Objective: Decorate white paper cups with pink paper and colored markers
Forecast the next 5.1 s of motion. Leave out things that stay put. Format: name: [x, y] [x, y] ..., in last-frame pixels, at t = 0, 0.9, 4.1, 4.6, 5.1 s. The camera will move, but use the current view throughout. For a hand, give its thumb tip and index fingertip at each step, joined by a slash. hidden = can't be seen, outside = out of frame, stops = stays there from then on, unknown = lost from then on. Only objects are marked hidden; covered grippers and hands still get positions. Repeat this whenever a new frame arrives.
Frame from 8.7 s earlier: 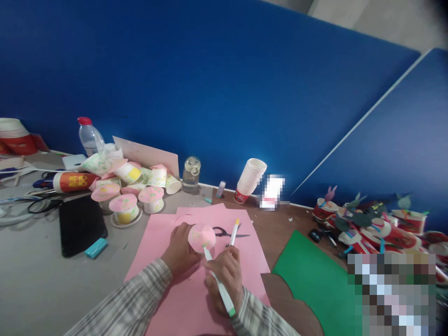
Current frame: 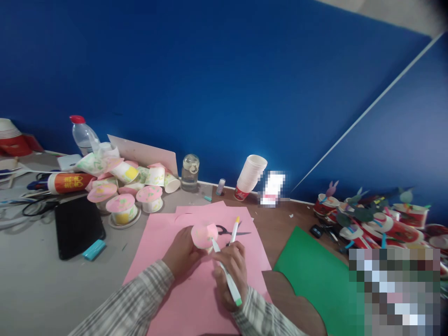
white marker with green end: [227, 273] [226, 272] [222, 242] [233, 222] [203, 197]
decorated paper cup with pink top: [204, 237] [204, 237] [204, 238] [209, 231] [190, 197]
left hand: [204, 249]/[211, 237] [203, 249]/[207, 228] unknown
right hand: [219, 265]/[212, 257] [218, 264]/[211, 256] [204, 248]/[216, 227] [217, 223]/[224, 211] [190, 203]/[199, 187]

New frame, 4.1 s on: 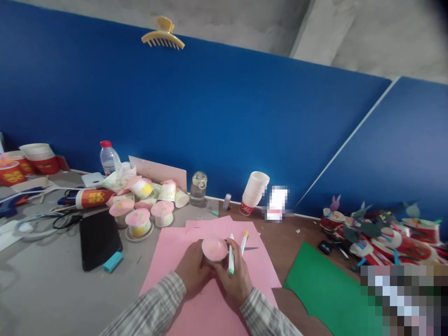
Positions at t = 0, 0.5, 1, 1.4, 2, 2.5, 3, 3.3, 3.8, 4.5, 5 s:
white marker with green end: [232, 256] [241, 235] [212, 211] [195, 207] [230, 219] [260, 181] [267, 174] [281, 191] [234, 252] [234, 262] [227, 276]
decorated paper cup with pink top: [214, 251] [219, 244] [200, 211] [185, 211] stops
white paper cup: [258, 182] [258, 182] [258, 182] [258, 182] [258, 182] [256, 182] [259, 180] [249, 185] [208, 246] [212, 254] [213, 255]
right hand: [214, 261]/[226, 240] [226, 236]/[232, 225] [200, 216]/[208, 201] [186, 215]/[192, 200] [223, 222]/[224, 207] [263, 184]/[257, 177] [267, 176]/[260, 169] [267, 189]/[266, 179] [224, 251]/[224, 241] [220, 267]/[229, 246] [216, 280]/[224, 262]

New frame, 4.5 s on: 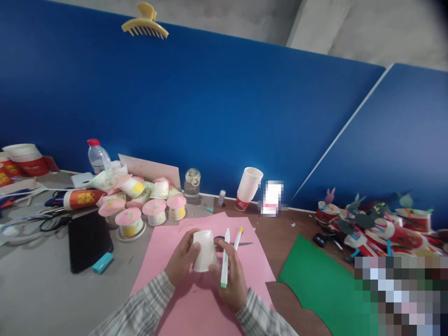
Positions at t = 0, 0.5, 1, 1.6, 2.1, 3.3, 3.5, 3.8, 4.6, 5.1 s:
white marker with green end: [225, 259] [218, 272] [225, 264] [219, 270] [219, 270] [226, 282] [226, 280] stops
left hand: [201, 243]/[200, 231] [202, 246]/[205, 235] [205, 251]/[207, 233] [209, 257]/[205, 232] [205, 255]/[209, 234] [212, 262]/[208, 236] stops
right hand: [212, 264]/[220, 243] [208, 277]/[214, 259] [212, 267]/[220, 247] [207, 274]/[210, 255] [207, 274]/[212, 256] [217, 284]/[211, 263] [218, 281]/[212, 261] [217, 274]/[216, 257] [219, 270]/[216, 257] [218, 270]/[215, 256]

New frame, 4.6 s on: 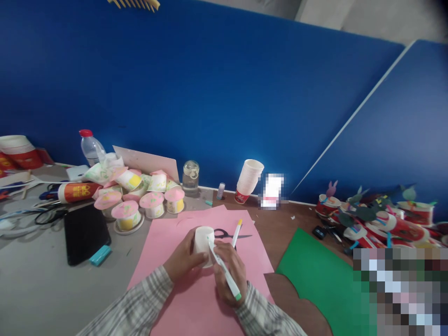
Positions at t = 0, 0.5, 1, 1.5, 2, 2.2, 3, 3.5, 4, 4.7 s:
white marker with green end: [225, 272] [224, 270] [225, 273] [226, 271] [228, 265] [229, 262] [224, 275] [224, 273] [231, 265] [228, 266]
right hand: [217, 263]/[214, 251] [216, 263]/[213, 250] [217, 265]/[213, 253] [218, 262]/[215, 250] [221, 257]/[217, 247] [222, 255]/[218, 246] [214, 267]/[212, 254] [215, 264]/[213, 251] [223, 258]/[218, 249] [221, 259]/[217, 248]

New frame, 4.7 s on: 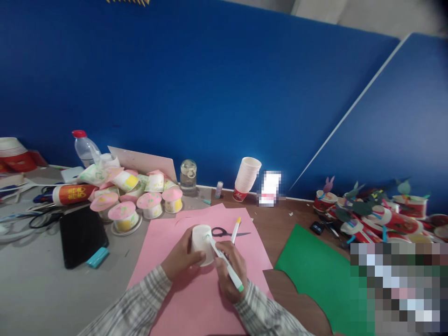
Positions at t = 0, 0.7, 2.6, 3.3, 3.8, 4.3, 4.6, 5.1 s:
white marker with green end: [226, 264] [226, 266] [221, 255] [225, 269] [225, 268] [226, 268] [225, 266] [228, 261]
right hand: [219, 257]/[215, 247] [218, 258]/[214, 249] [211, 254]/[215, 235] [215, 260]/[213, 247] [216, 259]/[213, 246] [217, 259]/[214, 249] [217, 258]/[214, 248] [220, 253]/[217, 244]

